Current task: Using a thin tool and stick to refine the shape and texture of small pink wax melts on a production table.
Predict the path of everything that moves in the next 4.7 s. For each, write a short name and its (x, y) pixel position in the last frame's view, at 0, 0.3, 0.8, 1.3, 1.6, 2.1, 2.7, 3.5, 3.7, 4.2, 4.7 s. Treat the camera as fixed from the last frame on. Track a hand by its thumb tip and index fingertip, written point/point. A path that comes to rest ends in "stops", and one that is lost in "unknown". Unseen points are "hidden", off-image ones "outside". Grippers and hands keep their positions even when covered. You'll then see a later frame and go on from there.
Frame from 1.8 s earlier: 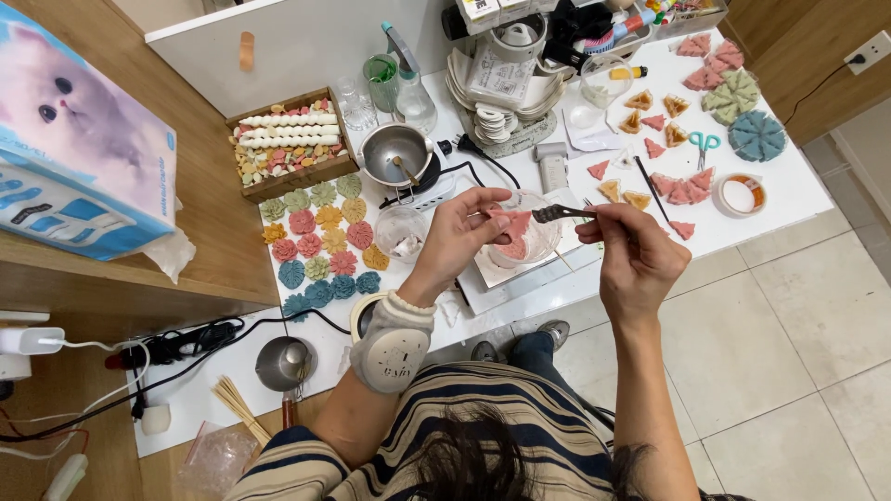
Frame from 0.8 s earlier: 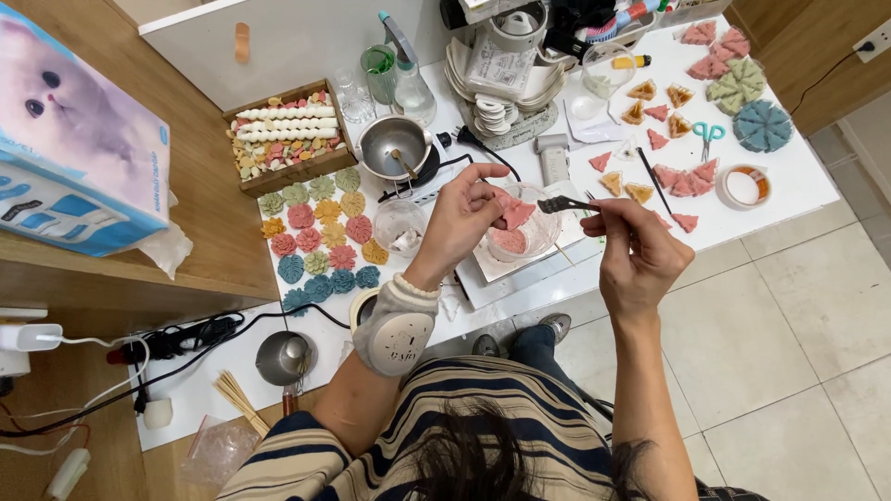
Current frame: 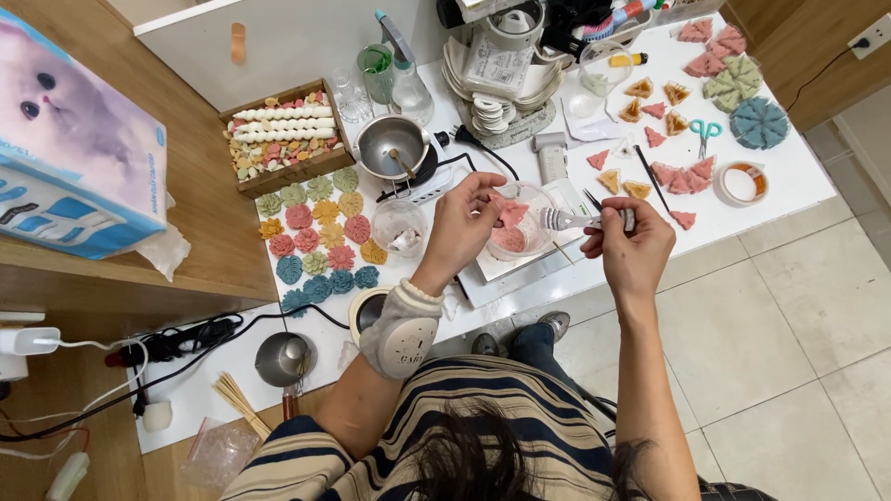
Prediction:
pink triangular wax melt: (511, 213) (510, 213) (512, 213) (514, 213) (509, 212) (505, 203) (545, 199) (527, 198) (527, 198) (519, 191) (498, 190)
small metal fork: (581, 220) (587, 224) (594, 232) (578, 218) (560, 226) (541, 206) stops
thin black brush: (650, 177) (650, 177) (650, 177) (650, 177) (650, 177) (650, 177) (634, 172) (605, 165) (596, 181) (658, 159) (599, 195)
left hand: (496, 203)/(504, 183) (492, 203)/(500, 183) (496, 205)/(506, 185) (505, 201)/(512, 190) (502, 198)/(509, 190) (495, 196)/(495, 180) (533, 195)/(527, 184) (515, 194)/(508, 185) (517, 199)/(509, 187) (515, 202)/(509, 178) (487, 196)/(491, 179)
right hand: (610, 206)/(602, 204) (615, 210)/(615, 204) (610, 219)/(622, 204) (589, 223)/(594, 219) (557, 234)/(561, 214) (615, 226)/(617, 220) (640, 208)/(647, 210) (599, 157)/(602, 159) (583, 178)/(584, 180) (656, 158)/(641, 152) (589, 196)/(581, 193)

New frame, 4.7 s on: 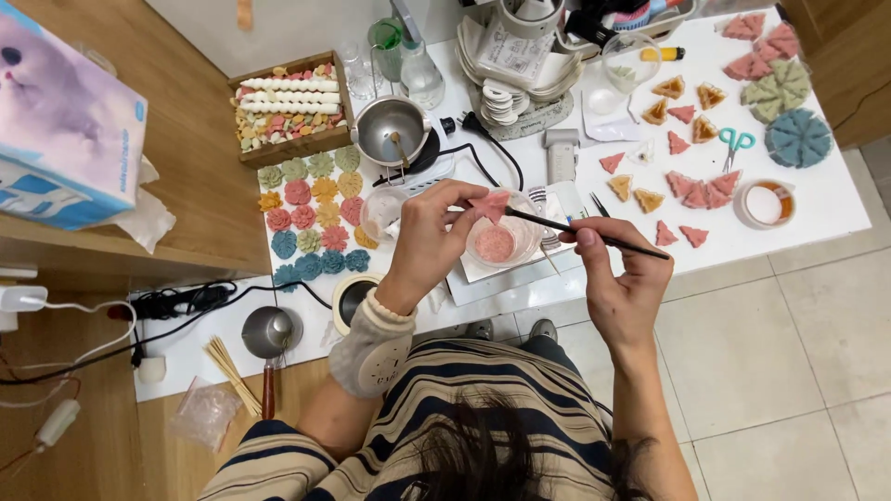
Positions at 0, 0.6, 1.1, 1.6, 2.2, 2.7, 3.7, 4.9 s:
pink triangular wax melt: (491, 205) (488, 214) (499, 222) (494, 233) (485, 227) (486, 222) (493, 221) (497, 222)
thin black brush: (586, 234) (550, 265) (548, 266) (567, 274) (559, 264) (570, 258) (556, 282) (533, 278)
left hand: (480, 210)/(485, 193) (476, 210)/(484, 201) (483, 221)/(492, 212) (487, 228)/(489, 216) (487, 222)/(488, 218) (481, 217)/(482, 213) (482, 207)/(483, 199) (488, 208)/(490, 203)
right hand: (580, 229)/(574, 223) (553, 262)/(547, 255) (554, 266)/(550, 255) (568, 264)/(563, 261) (561, 258)/(557, 251) (575, 255)/(570, 249) (561, 280)/(555, 270) (538, 275)/(531, 267)

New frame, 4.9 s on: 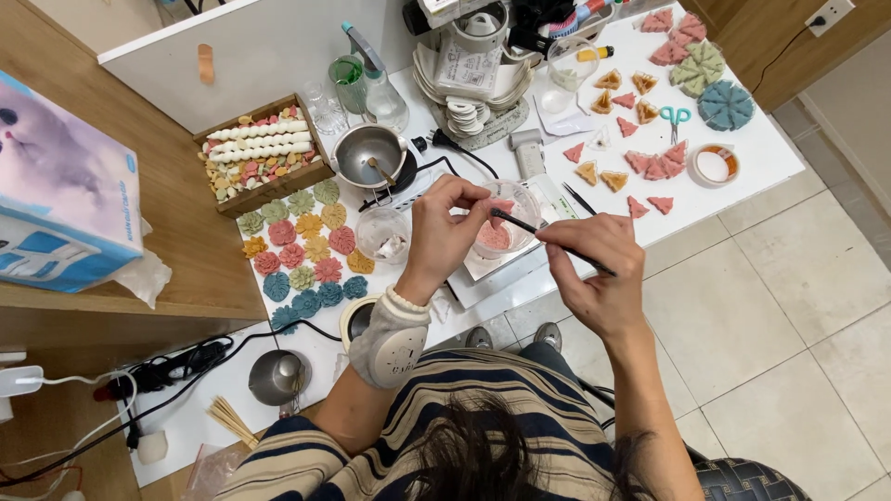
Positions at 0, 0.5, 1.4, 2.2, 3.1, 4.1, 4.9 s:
pink triangular wax melt: (500, 210) (495, 208) (503, 215) (503, 213) (491, 212) (501, 209) (517, 189)
thin black brush: (557, 242) (548, 252) (599, 215) (601, 209) (570, 224) (593, 204) (559, 187)
left hand: (489, 199)/(489, 194) (482, 198)/(481, 192) (494, 212)/(498, 184) (496, 213)/(499, 186) (495, 214)/(500, 186) (488, 202)/(490, 181) (498, 212)/(497, 169)
right hand: (556, 243)/(549, 236) (550, 256)/(541, 250) (592, 209)/(583, 209) (595, 204)/(586, 204) (572, 222)/(564, 216) (584, 217)/(577, 205) (522, 214)/(535, 183)

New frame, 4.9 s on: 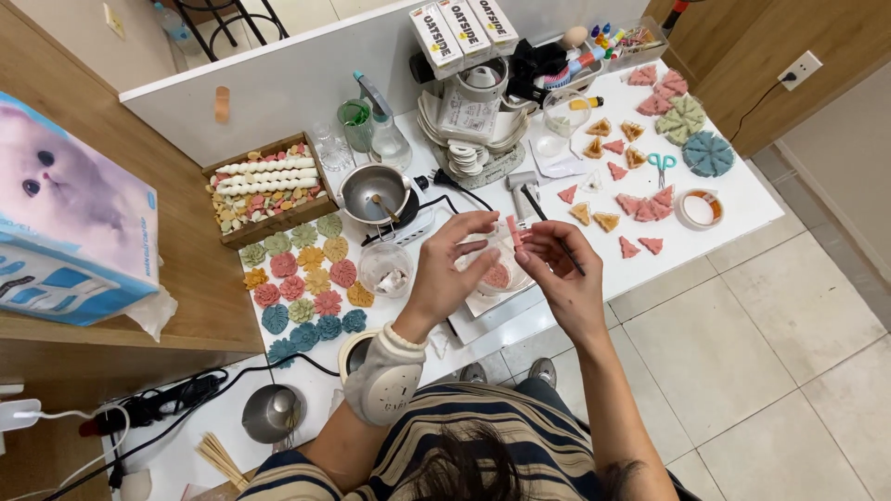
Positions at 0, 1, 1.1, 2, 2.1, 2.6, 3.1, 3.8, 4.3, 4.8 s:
pink triangular wax melt: (515, 232) (499, 256) (498, 257) (491, 249) stops
thin black brush: (554, 231) (580, 248) (578, 249) (574, 260) (563, 265) (580, 270) (551, 268) (567, 259) (563, 265) (576, 267)
left hand: (497, 254)/(497, 213) (505, 271)/(506, 227) (504, 272)/(504, 229) (498, 268)/(497, 225) (500, 267)/(497, 225) (494, 267)/(494, 226) (496, 265)/(496, 229) (500, 268)/(491, 218) (494, 263)/(495, 228) (491, 266)/(491, 230)
right hand: (520, 256)/(532, 227) (603, 235)/(575, 243) (603, 233)/(576, 242) (582, 253)/(572, 250) (569, 263)/(561, 256) (578, 260)/(571, 263) (551, 268)/(546, 264) (574, 260)/(562, 250) (568, 267)/(558, 260) (573, 270)/(564, 261)

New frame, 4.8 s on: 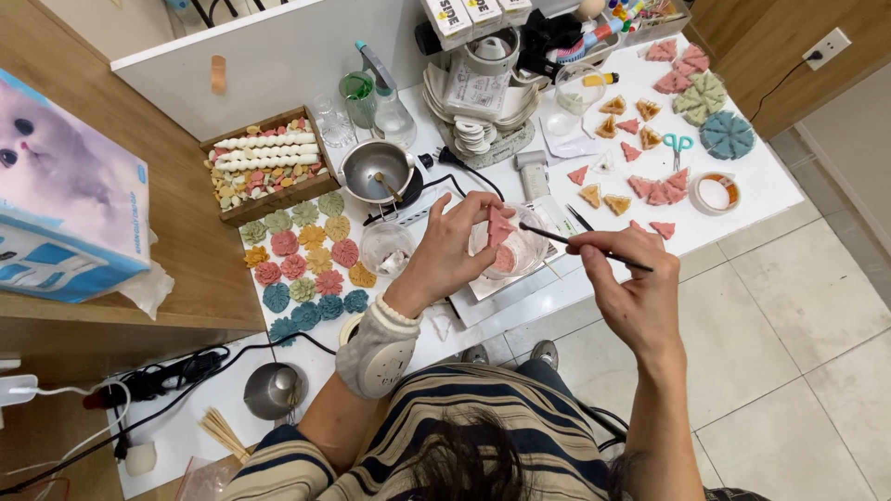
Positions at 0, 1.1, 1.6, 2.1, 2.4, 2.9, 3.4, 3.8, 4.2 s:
thin black brush: (585, 248) (588, 256) (597, 247) (601, 240) (605, 229) (596, 235) (591, 235) (589, 238) (600, 243)
left hand: (496, 245)/(497, 207) (504, 243)/(494, 204) (497, 246)/(498, 210) (497, 246)/(507, 215) (502, 246)/(513, 214) (509, 252)/(515, 208) (515, 260)/(520, 212) (515, 259)/(516, 210) (503, 246)/(504, 207)
right hand: (582, 250)/(573, 241) (590, 256)/(580, 254) (597, 244)/(588, 242) (596, 232)/(587, 231) (609, 222)/(595, 223) (599, 229)/(587, 229) (593, 230)/(584, 226) (595, 237)/(587, 230) (594, 249)/(587, 237)

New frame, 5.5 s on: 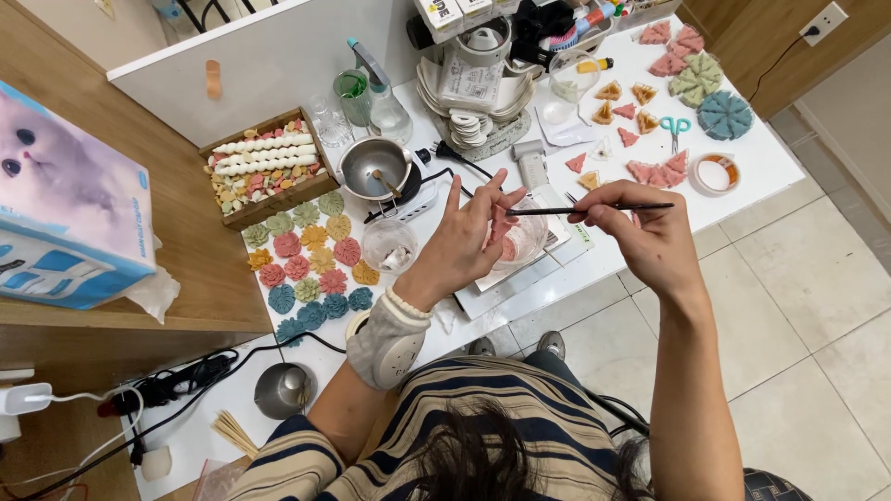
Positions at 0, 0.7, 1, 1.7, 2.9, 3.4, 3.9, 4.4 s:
pink triangular wax melt: (498, 221) (500, 217) (501, 214) (503, 201) (693, 223) (683, 201) (660, 171) (668, 153)
thin black brush: (590, 209) (617, 204) (620, 206) (562, 181) (712, 213) (695, 181) (659, 149) (671, 132)
left hand: (500, 238)/(504, 190) (512, 243)/(497, 205) (516, 238)/(494, 199) (520, 228)/(498, 197) (625, 178)/(627, 174) (604, 182)/(597, 174) (634, 182)/(627, 176) (640, 179)/(634, 173)
right hand: (592, 212)/(583, 206) (622, 200)/(611, 197) (621, 201)/(609, 197) (542, 230)/(543, 190) (684, 232)/(700, 215) (681, 209)/(688, 186) (674, 169)/(656, 157) (673, 162)/(669, 149)

